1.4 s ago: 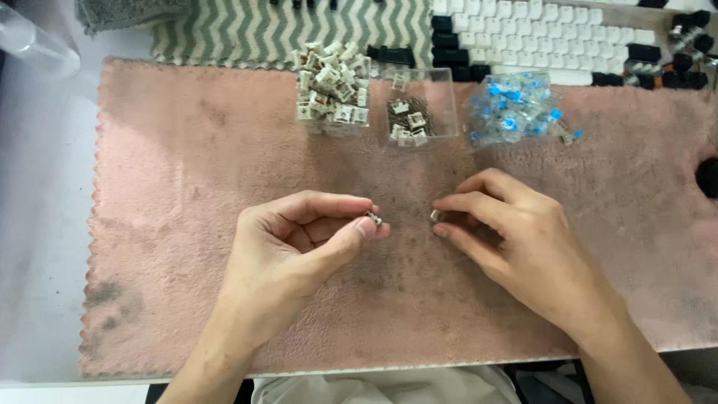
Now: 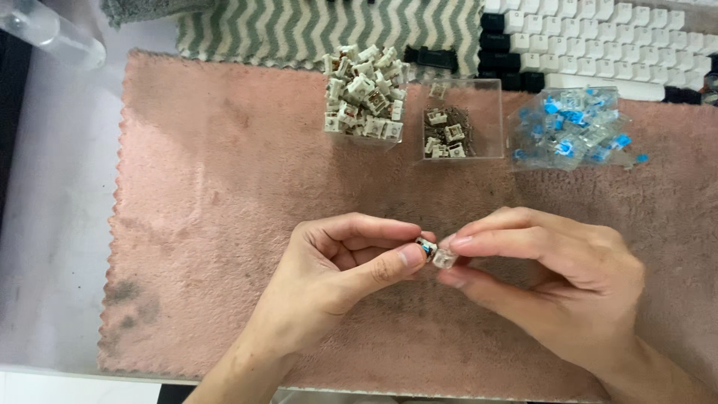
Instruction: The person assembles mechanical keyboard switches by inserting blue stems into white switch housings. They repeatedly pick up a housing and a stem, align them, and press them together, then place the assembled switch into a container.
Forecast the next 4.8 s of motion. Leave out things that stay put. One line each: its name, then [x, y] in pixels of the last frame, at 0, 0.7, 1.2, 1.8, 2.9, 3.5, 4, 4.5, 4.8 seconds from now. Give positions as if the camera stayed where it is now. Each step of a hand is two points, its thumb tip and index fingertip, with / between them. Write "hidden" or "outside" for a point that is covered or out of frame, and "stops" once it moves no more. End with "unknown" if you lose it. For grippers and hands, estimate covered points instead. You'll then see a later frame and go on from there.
white switch base with blue stem: [426, 247] [421, 237] [424, 244] [436, 277] [431, 261] [430, 272] [439, 266] [434, 264] [442, 264]
clear switch top housing: [444, 258] [452, 253] [463, 246] [443, 275] [437, 262] [438, 275] [447, 266] [441, 262] [447, 262]
left hand: [412, 260]/[418, 235] [407, 245]/[418, 220] [411, 252]/[427, 230] [422, 275]/[436, 258] [425, 277]/[421, 254] [430, 286]/[422, 265] [435, 300]/[433, 260] [428, 277]/[427, 261] [436, 286]/[433, 270]
right hand: [443, 278]/[457, 250] [461, 278]/[458, 241] [467, 259]/[453, 237] [461, 266]/[436, 259] [445, 269]/[430, 254] [449, 277]/[437, 264] [452, 269]/[448, 253] [447, 272]/[448, 256] [450, 273]/[465, 259]

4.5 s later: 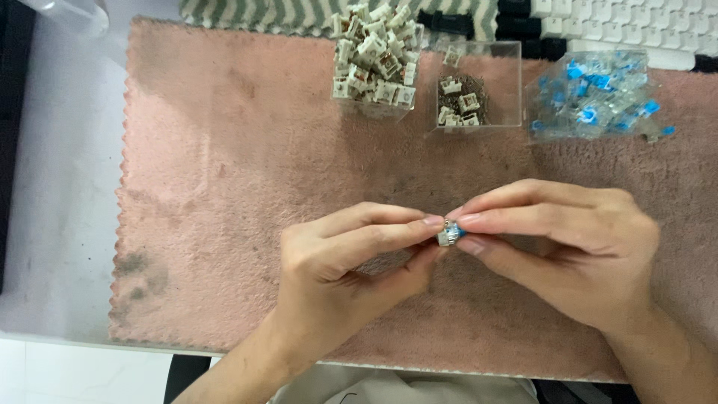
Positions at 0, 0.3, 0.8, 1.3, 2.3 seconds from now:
white switch base with blue stem: [447, 235] [454, 235] [454, 242] [450, 247] [450, 287]
clear switch top housing: [453, 232] [460, 233] [461, 241] [459, 247] [454, 283]
left hand: [439, 248]/[440, 230] [448, 256]/[446, 238] [447, 259]/[441, 227] [423, 246]/[437, 217] [444, 278]/[443, 241]
right hand: [459, 244]/[461, 227] [462, 246]/[478, 230] [464, 251]/[496, 233] [464, 261]/[505, 240] [485, 284]/[486, 279]

